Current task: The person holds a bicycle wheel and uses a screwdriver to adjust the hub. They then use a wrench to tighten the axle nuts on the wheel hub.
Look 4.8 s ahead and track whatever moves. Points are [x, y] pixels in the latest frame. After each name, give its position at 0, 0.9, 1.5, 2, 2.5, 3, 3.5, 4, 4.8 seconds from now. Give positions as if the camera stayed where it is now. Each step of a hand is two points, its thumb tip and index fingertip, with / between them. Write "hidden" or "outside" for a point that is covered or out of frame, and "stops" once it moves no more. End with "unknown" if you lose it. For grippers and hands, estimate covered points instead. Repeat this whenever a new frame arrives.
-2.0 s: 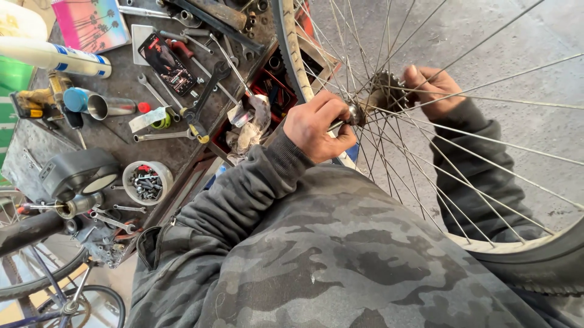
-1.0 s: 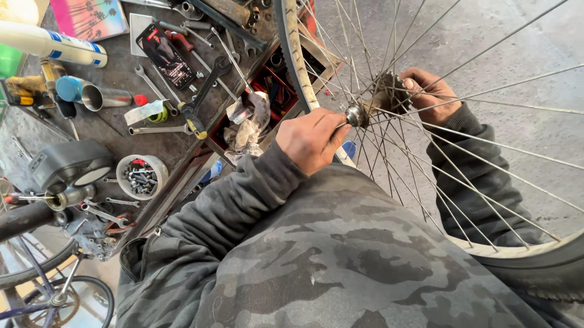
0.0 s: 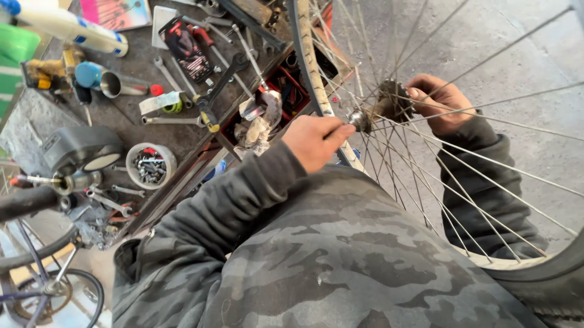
spoked bicycle wheel: [379, 109] [382, 107] [385, 103] [400, 104] [400, 112] [403, 109] [401, 110] [397, 102] [394, 106]
black double open-ended wrench: [222, 83] [222, 83] [222, 83] [232, 82] [240, 81] [309, 138] [317, 148] [312, 98] [316, 143]
left hand: [352, 131]/[342, 136] [354, 132]/[336, 136] [352, 130]/[338, 131] [243, 96]/[244, 87] [243, 98]/[235, 86] [322, 138]/[324, 149] [334, 141]/[340, 157] [330, 109]/[314, 92] [337, 134]/[348, 137]
right hand: [410, 91]/[403, 95] [417, 86]/[410, 91] [418, 85]/[410, 91] [432, 82]/[423, 84] [432, 94]/[427, 101] [435, 98]/[426, 90] [432, 98]/[425, 85] [427, 87]/[417, 83] [421, 93]/[411, 89]

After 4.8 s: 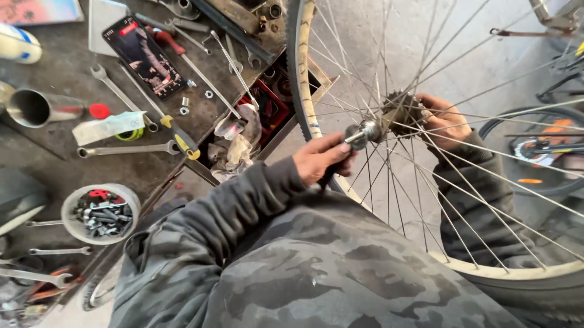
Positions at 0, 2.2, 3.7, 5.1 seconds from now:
spoked bicycle wheel: [390, 119] hidden [395, 103] [451, 100]
black double open-ended wrench: [338, 160] [356, 184] [320, 101] [456, 39]
left hand: [348, 149]/[357, 151] [361, 143]/[386, 169] [349, 115]/[339, 103] [451, 97]/[421, 77]

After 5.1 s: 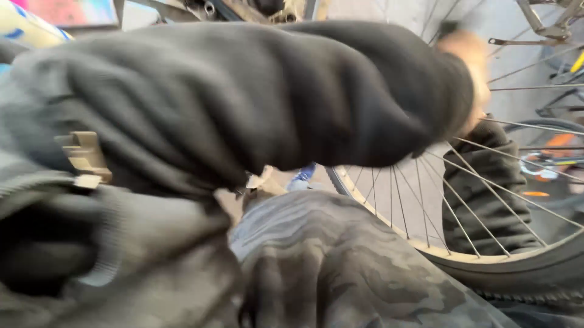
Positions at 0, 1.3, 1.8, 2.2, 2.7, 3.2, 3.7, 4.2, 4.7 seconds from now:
spoked bicycle wheel: [447, 105] [370, 109] [371, 112] [371, 112] [373, 111] [369, 113] [363, 111] [361, 109] [367, 114]
black double open-ended wrench: [447, 38] [340, 161] [327, 154] [346, 156] [338, 142] [341, 150] [329, 154] [259, 149] [299, 139]
left hand: [446, 98]/[417, 79] [364, 158]/[349, 151] [343, 130]/[341, 153] [367, 149]/[349, 147] [358, 141]/[345, 146] [361, 148]/[347, 148] [349, 155]/[336, 148] [271, 153]/[272, 158] [314, 140]/[304, 141]
right hand: [415, 97]/[399, 94] [405, 87]/[393, 89] [404, 84]/[392, 99] [402, 94]/[393, 97] [402, 89]/[395, 93] [398, 95]/[390, 96] [395, 92]/[388, 93] [391, 95]/[384, 94] [391, 97]/[383, 99]

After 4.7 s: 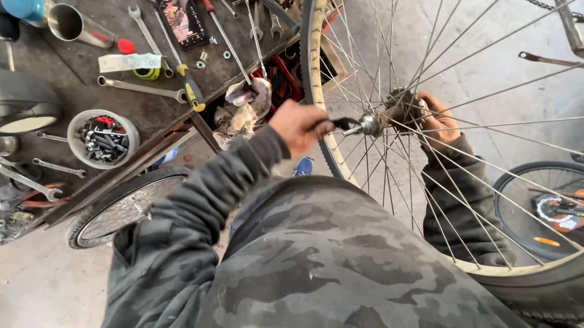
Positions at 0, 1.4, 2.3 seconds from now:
black double open-ended wrench: [319, 125] [362, 119] [229, 109]
left hand: [334, 128]/[324, 129] [363, 154]/[355, 139] [239, 116]/[229, 91]
right hand: [419, 103]/[410, 104] [416, 109]/[408, 98] [433, 107]/[423, 94]

